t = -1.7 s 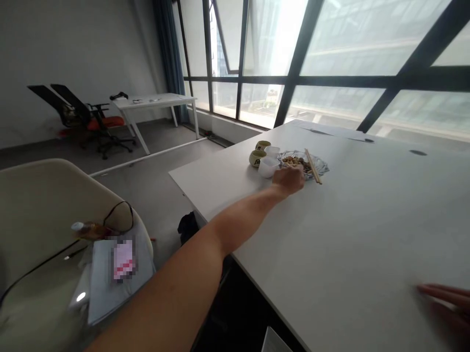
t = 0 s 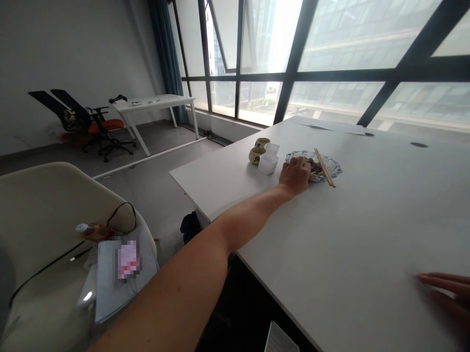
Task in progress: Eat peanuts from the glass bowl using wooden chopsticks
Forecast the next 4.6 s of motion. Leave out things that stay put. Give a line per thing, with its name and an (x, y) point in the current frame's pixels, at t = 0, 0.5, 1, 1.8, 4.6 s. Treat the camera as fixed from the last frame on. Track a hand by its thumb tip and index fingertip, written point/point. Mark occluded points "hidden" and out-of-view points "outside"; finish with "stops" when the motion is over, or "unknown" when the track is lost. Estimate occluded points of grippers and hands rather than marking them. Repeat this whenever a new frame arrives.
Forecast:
glass bowl of peanuts: (314, 167) (308, 165) (313, 166) (436, 212) (419, 217)
translucent plastic cup: (267, 164) (267, 164) (267, 164) (267, 164) (321, 180)
translucent plastic cup: (272, 151) (272, 151) (272, 151) (272, 151) (354, 168)
left hand: (311, 174)/(309, 171) (309, 173)/(307, 167) (312, 177)/(311, 173) (398, 223)/(403, 221) (366, 164)/(357, 157)

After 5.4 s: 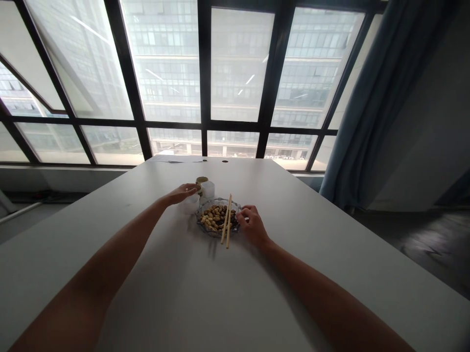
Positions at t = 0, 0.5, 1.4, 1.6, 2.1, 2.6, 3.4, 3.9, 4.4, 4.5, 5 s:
green ceramic cup: (191, 188) (193, 189) (195, 190) (191, 193) hidden hidden (189, 199) (189, 199) (189, 199) (189, 199) (196, 195)
green ceramic cup: (202, 183) (201, 180) (201, 180) (201, 180) (201, 180) (201, 180) (203, 181) (191, 184) (172, 191) (173, 191) (181, 190)
translucent plastic cup: (191, 204) (200, 199) (207, 196) stops
translucent plastic cup: (208, 191) (208, 187) (208, 187) (208, 187) (209, 186) (222, 191) (225, 193) (227, 193) (229, 193) stops
left hand: (198, 188)/(196, 184) (201, 192)/(201, 187) (196, 194)/(193, 193) (192, 196)/(188, 196) (202, 198)/(203, 193) (205, 200)/(203, 202) (205, 181)/(206, 181) (189, 185)/(190, 187) (179, 202)/(173, 197) (182, 200)/(175, 197) (191, 197)/(183, 196)
right hand: (237, 212)/(238, 218) (236, 215)/(238, 222) (248, 203)/(244, 206) (247, 196)/(245, 198) (215, 187)/(211, 186) (229, 193)/(227, 194) (232, 196)/(231, 196) (234, 197)/(232, 197) (235, 196)/(234, 197) stops

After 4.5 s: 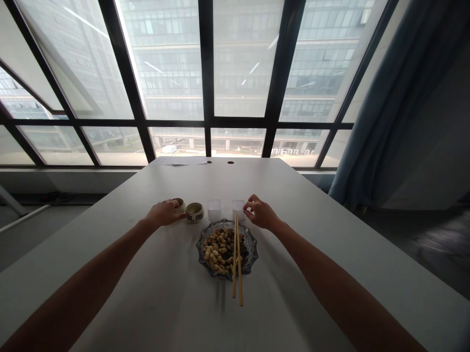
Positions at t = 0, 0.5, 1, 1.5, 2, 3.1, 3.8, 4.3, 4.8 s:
pair of wooden chopsticks: (237, 259) (237, 259) (237, 259) (237, 259) (236, 263) (267, 226) (259, 223) (259, 219) (256, 226)
green ceramic cup: (194, 213) (202, 210) (212, 209) stops
green ceramic cup: (177, 206) (186, 206) (195, 206) (192, 208) hidden (191, 210) stops
translucent plastic cup: (214, 209) (214, 209) (228, 208) stops
left hand: (187, 216)/(179, 211) (197, 212)/(188, 211) (199, 211)/(196, 210) (193, 212)/(191, 207) (207, 210)/(211, 210) (209, 235)/(213, 225) (206, 229)/(211, 221) stops
right hand: (245, 211)/(244, 212) (248, 211)/(248, 211) (252, 210)/(251, 210) (253, 210)/(248, 206) (241, 244)/(227, 248) (255, 213)/(254, 222) (255, 209)/(252, 217) (252, 208)/(258, 219) (245, 219)/(249, 227)

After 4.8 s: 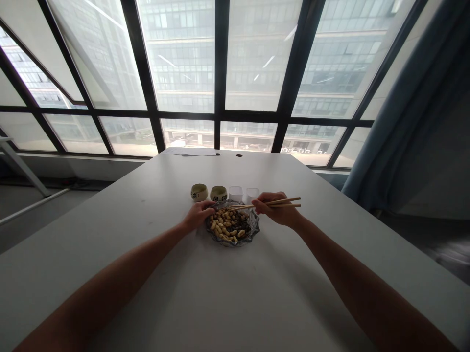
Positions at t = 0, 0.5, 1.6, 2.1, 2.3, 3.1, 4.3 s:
pair of wooden chopsticks: (264, 204) (263, 206) (262, 204) (264, 203) (264, 203) (261, 206) (269, 196)
left hand: (215, 210)/(218, 205) (215, 210)/(218, 207) (215, 213)/(219, 201) (219, 215)/(220, 213) (222, 215)/(220, 214) (222, 211)/(221, 210) (202, 196)/(202, 190)
right hand: (253, 201)/(257, 210) (251, 203)/(255, 212) (252, 200)/(256, 208) (255, 198)/(259, 206) (254, 199)/(258, 206) (251, 203)/(255, 211) (267, 188)/(265, 196)

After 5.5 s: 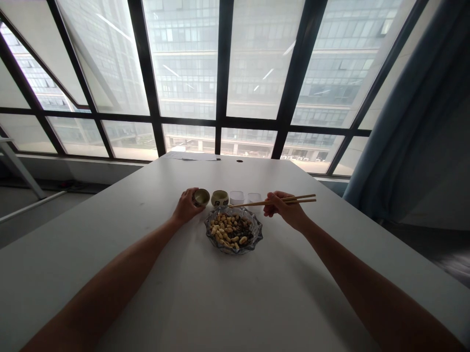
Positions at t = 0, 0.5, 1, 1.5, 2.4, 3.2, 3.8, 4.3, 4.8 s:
pair of wooden chopsticks: (273, 201) (275, 199) (277, 198) (277, 198) (278, 202) (266, 212) (274, 203) stops
right hand: (268, 194)/(267, 203) (273, 190)/(273, 199) (276, 189)/(279, 197) (275, 188)/(277, 197) (268, 193)/(268, 204) (252, 210)/(258, 221) (270, 194)/(269, 203) (269, 191)/(270, 202) (264, 195)/(267, 207)

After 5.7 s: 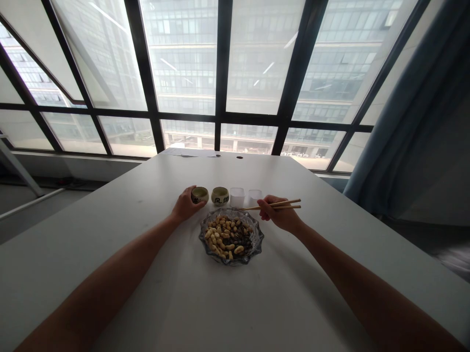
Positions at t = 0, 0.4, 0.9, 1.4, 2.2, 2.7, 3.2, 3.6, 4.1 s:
pair of wooden chopsticks: (268, 206) (266, 207) (268, 207) (266, 208) (255, 202) (272, 198) (268, 206) (271, 200) (265, 202)
left hand: (205, 201)/(197, 187) (205, 200)/(197, 186) (204, 201)/(197, 187) (204, 200)/(196, 186) (205, 199)/(198, 186) (206, 198)/(198, 182) (212, 215)/(214, 204) (208, 202)/(208, 194) (205, 201)/(193, 186)
right hand: (257, 201)/(262, 212) (255, 203)/(259, 211) (257, 202)/(260, 211) (253, 202)/(256, 213) (244, 198)/(248, 208) (264, 189)/(263, 200) (266, 196)/(265, 206) (265, 191)/(264, 200) (264, 193)/(262, 202)

